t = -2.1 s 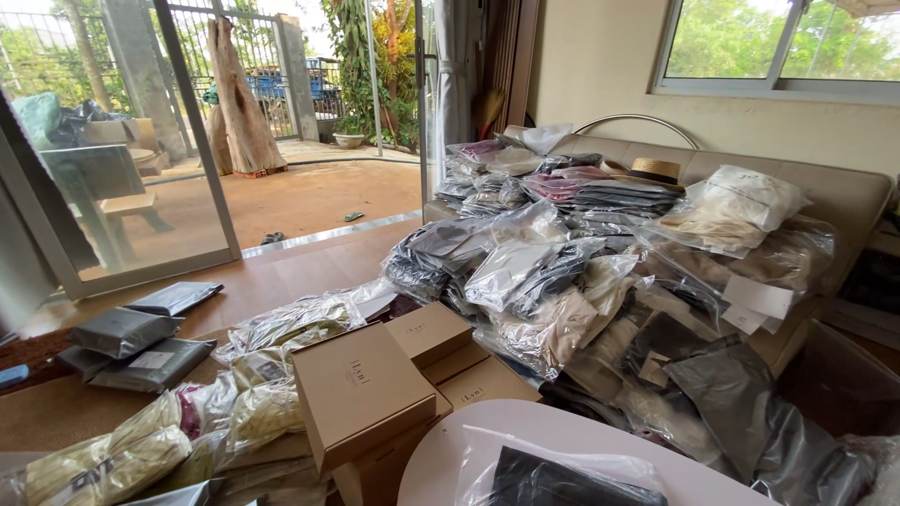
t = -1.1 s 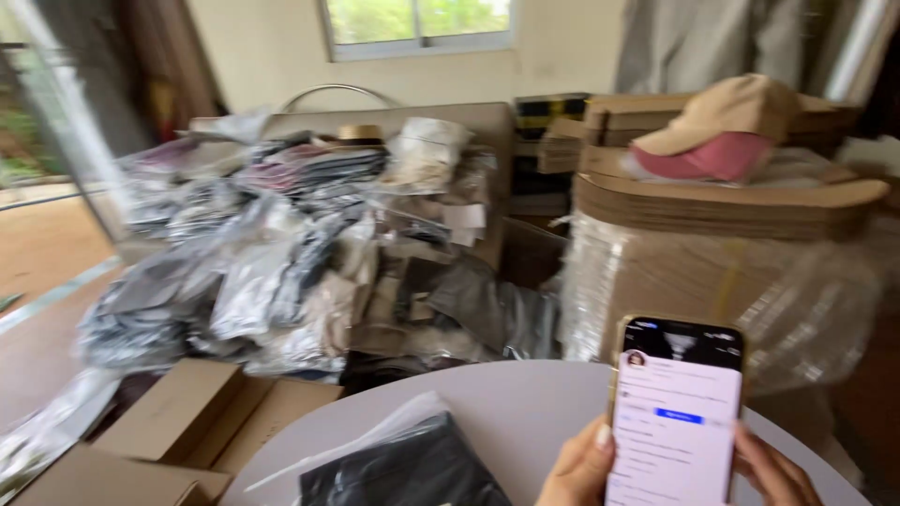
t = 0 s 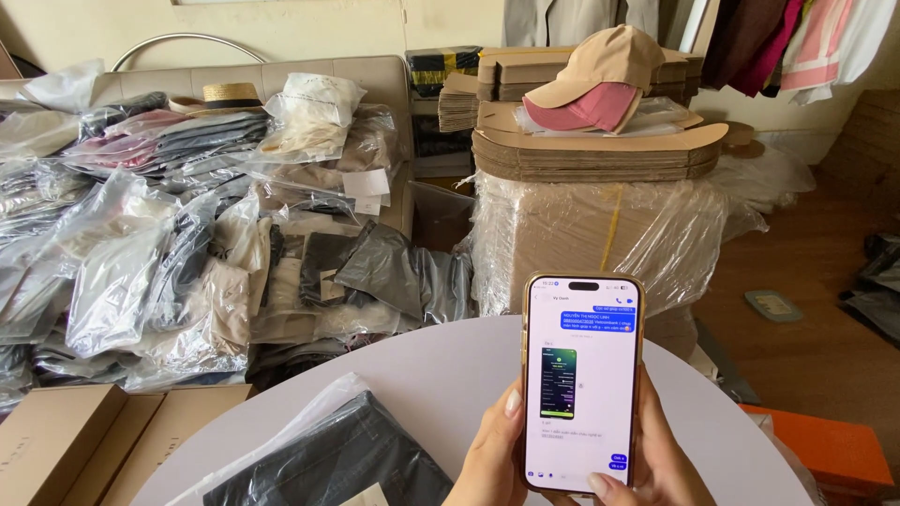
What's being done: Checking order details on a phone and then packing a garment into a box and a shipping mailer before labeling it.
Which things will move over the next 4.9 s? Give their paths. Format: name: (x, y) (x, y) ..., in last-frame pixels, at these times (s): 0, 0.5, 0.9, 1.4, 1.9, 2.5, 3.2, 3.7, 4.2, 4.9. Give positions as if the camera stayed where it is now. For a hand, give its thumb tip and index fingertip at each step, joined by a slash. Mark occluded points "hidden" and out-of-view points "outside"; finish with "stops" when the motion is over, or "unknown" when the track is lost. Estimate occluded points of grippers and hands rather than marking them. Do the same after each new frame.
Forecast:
smartphone in a gold case: (582, 385) (584, 390) (589, 392) (596, 393) (596, 395) (600, 399) (601, 398) (596, 397) (595, 396) (602, 397)
left hand: (525, 389)/(580, 361) (536, 406)/(576, 365) (572, 453)/(580, 372) (588, 474)/(589, 372) (586, 482)/(592, 371) (596, 488)/(592, 373) (571, 462)/(585, 366) (586, 463)/(587, 368) (569, 475)/(588, 380) (574, 475)/(596, 380)
right hand: (591, 469)/(625, 348) (579, 481)/(621, 351) (626, 462)/(612, 335) (624, 448)/(627, 343) (637, 445)/(626, 349) (597, 463)/(631, 356) (612, 458)/(621, 353) (631, 458)/(626, 357) (625, 453)/(672, 350) (617, 444)/(619, 360)

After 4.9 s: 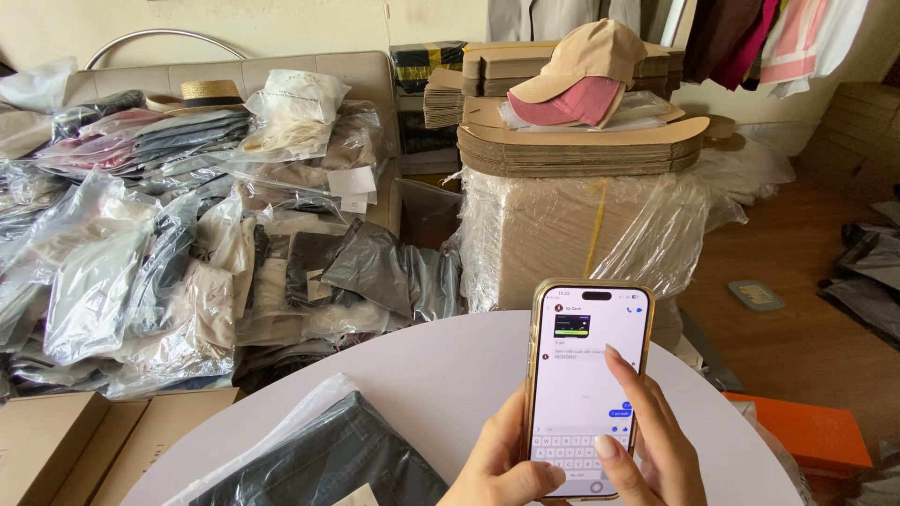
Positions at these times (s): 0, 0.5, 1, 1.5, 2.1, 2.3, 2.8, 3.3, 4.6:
left hand: (560, 470)/(581, 374) (557, 471)/(577, 372) (559, 470)/(580, 374) (555, 474)/(579, 373) (544, 432)/(580, 372) (553, 431)/(569, 377) (535, 420)/(587, 376) (526, 419)/(585, 371) (568, 476)/(567, 362)
right hand: (603, 438)/(604, 354) (606, 451)/(592, 375) (605, 444)/(596, 363) (603, 451)/(579, 388) (596, 450)/(636, 350) (604, 431)/(617, 355) (614, 438)/(597, 377) (634, 445)/(641, 361) (613, 464)/(612, 377)

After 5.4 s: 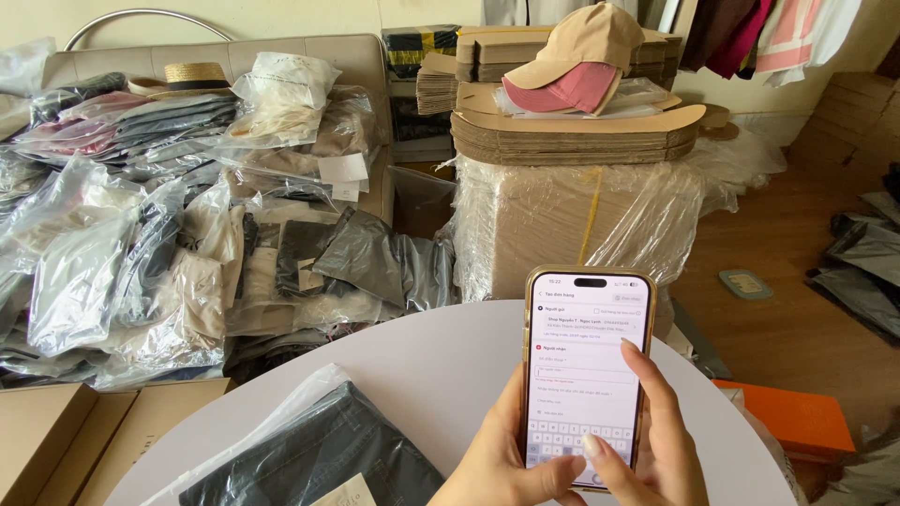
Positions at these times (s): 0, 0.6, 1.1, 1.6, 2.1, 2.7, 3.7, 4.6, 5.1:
smartphone in a gold case: (585, 381) (585, 383) (584, 384) (585, 383) (586, 382) (587, 382) (594, 383) (608, 385) (606, 386)
left hand: (586, 457)/(577, 358) (549, 457)/(555, 346) (542, 474)/(567, 342) (543, 473)/(568, 345) (575, 471)/(571, 347) (574, 474)/(572, 341) (576, 474)/(585, 366) (583, 479)/(602, 370) (581, 483)/(590, 352)
right hand: (590, 445)/(622, 347) (619, 465)/(643, 348) (621, 473)/(646, 356) (601, 472)/(634, 350) (611, 449)/(641, 337) (599, 458)/(641, 341) (614, 439)/(595, 373) (589, 430)/(583, 365) (600, 428)/(593, 362)

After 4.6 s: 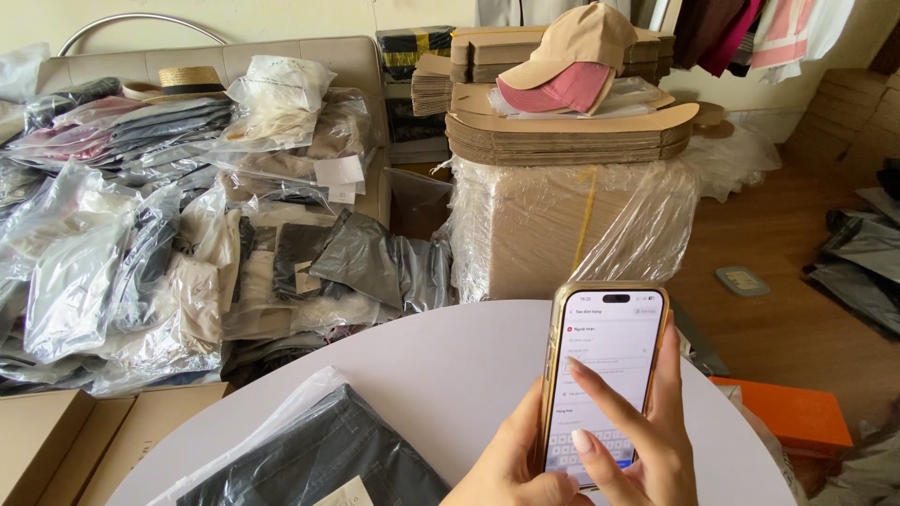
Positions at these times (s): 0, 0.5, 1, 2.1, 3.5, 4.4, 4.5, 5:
smartphone in a gold case: (602, 387) (600, 387) (593, 387) (595, 390) (584, 384) (598, 386) stops
left hand: (577, 482)/(596, 371) (575, 486)/(584, 353) (561, 476)/(584, 366) (553, 483)/(586, 364) (546, 477)/(569, 358) (563, 482)/(585, 363) (569, 480)/(596, 381) (572, 480)/(582, 361)
right hand: (583, 433)/(576, 367) (594, 430)/(587, 363) (622, 423)/(664, 321) (627, 436)/(668, 334) (623, 434)/(622, 359) (604, 418)/(611, 346) (603, 423)/(616, 351) (611, 432)/(649, 345)

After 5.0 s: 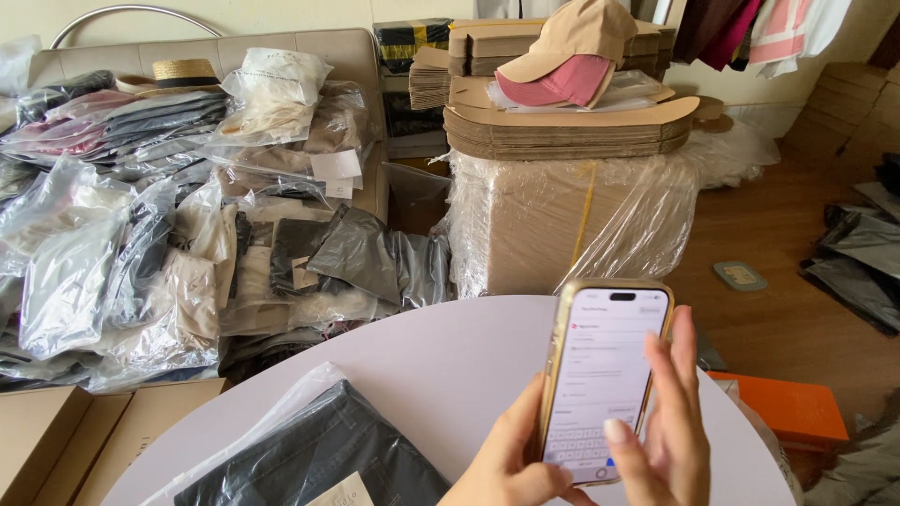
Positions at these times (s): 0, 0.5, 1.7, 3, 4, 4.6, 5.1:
smartphone in a gold case: (602, 384) (584, 380) (577, 379) (590, 383) stops
left hand: (571, 476)/(581, 358) (550, 476)/(574, 355) (535, 474)/(568, 354) (552, 479)/(566, 354) (578, 475)/(568, 343) stops
right hand: (611, 429)/(650, 341) (632, 422)/(604, 367) (614, 454)/(611, 367) (618, 438)/(630, 347) (607, 474)/(636, 352) stops

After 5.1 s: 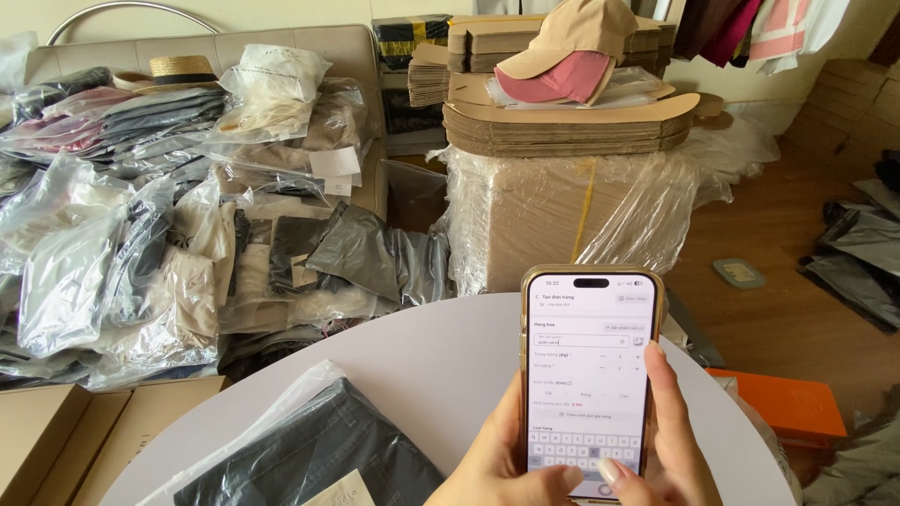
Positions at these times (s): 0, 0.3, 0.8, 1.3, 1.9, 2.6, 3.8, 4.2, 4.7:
left hand: (578, 471)/(568, 345) (570, 451)/(567, 348) (561, 483)/(576, 353) (558, 489)/(568, 345) (569, 440)/(570, 347) (549, 443)/(563, 348) (520, 415)/(584, 350) (512, 418)/(578, 353) (509, 421)/(572, 354)
right hand: (607, 473)/(642, 351) (602, 482)/(646, 361) (630, 468)/(662, 348) (630, 467)/(666, 347) (631, 487)/(664, 364) (600, 451)/(576, 386) (623, 465)/(598, 385) (621, 456)/(594, 384) (618, 458)/(582, 406)

